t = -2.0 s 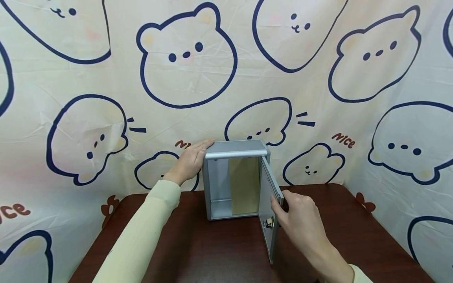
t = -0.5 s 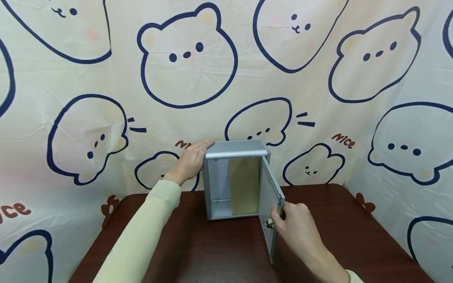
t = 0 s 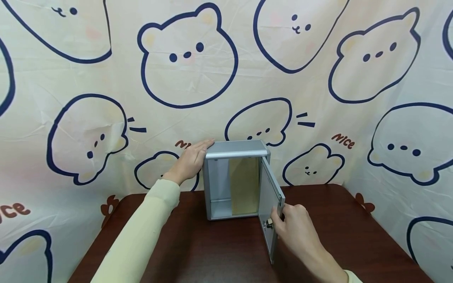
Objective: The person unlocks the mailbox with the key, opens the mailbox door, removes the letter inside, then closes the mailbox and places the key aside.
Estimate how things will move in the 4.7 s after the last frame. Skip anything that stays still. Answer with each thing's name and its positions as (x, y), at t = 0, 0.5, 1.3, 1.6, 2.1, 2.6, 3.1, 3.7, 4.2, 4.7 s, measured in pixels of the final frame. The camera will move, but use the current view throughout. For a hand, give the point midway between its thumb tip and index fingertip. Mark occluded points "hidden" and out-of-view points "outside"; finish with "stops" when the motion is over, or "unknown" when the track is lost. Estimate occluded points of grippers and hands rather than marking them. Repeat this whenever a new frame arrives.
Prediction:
brown paper envelope: (245, 186) (245, 186) (245, 186) (245, 186) (245, 186) (245, 185) (245, 185) (239, 186) (241, 188) (238, 200)
left hand: (206, 143) (206, 144) (218, 178) (227, 187) (227, 182) (230, 184) (231, 187) (223, 186) (225, 189) (223, 199)

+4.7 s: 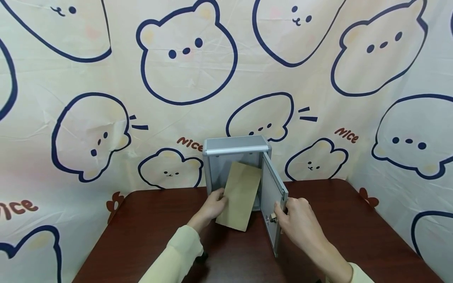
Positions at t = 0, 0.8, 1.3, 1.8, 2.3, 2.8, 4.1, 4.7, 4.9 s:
brown paper envelope: (239, 196) (233, 206) (228, 216) (228, 231) (230, 235) (231, 239) (231, 244) stops
left hand: (225, 195) (218, 205) (215, 208) (219, 217) (221, 221) (220, 228) (224, 227) (218, 206) (216, 197)

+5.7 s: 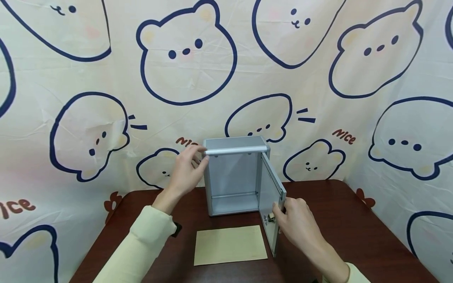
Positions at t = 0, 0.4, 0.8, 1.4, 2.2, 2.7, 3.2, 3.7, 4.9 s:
left hand: (204, 155) (203, 140) stops

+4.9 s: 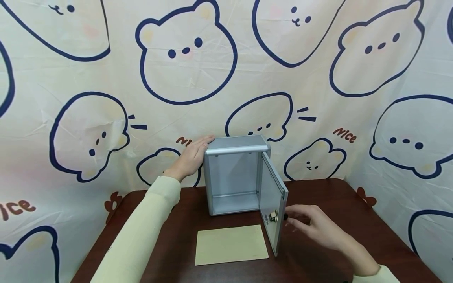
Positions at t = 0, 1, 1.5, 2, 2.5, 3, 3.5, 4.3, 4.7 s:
silver-framed mailbox door: (273, 201) (271, 202) (269, 202) (267, 202) (264, 202) (261, 201) (258, 201) (254, 201) (251, 200)
small mailbox key: (285, 217) (282, 219) (278, 220) (274, 219) (269, 219) (264, 219) (260, 218) (253, 217) (248, 215)
right hand: (279, 217) (276, 219) (273, 219) (269, 220) (264, 220) (259, 220) (255, 219) (248, 218) (244, 217)

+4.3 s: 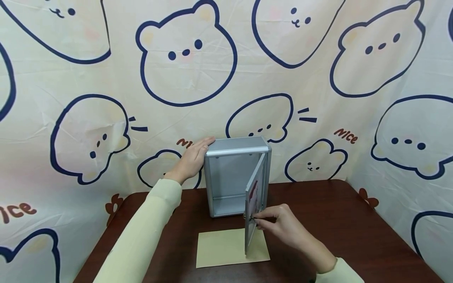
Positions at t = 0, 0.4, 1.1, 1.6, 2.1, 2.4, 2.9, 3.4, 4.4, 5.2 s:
silver-framed mailbox door: (255, 202) (252, 202) (248, 200) (247, 200) (245, 199) (245, 198) (244, 197) (242, 197) (240, 195) (240, 194)
small mailbox key: (253, 219) (249, 217) (244, 214) (240, 213) (237, 212) (236, 211) (234, 209) (232, 207) (228, 204) (226, 202)
right hand: (249, 220) (245, 218) (240, 217) (236, 216) (233, 214) (232, 213) (230, 213) (227, 211) (223, 208) (221, 206)

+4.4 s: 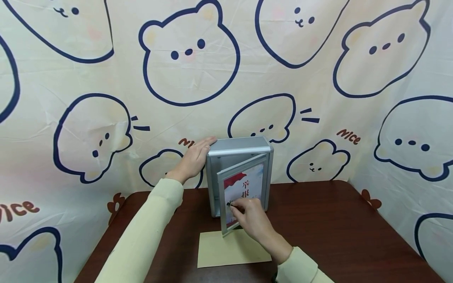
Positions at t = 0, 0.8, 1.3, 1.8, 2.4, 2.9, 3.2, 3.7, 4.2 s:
small mailbox key: (230, 204) (228, 202) (227, 200) (226, 199) (226, 198) (225, 197) stops
right hand: (225, 208) (223, 206) (222, 205) (220, 204) (220, 203) (220, 202) (219, 201) stops

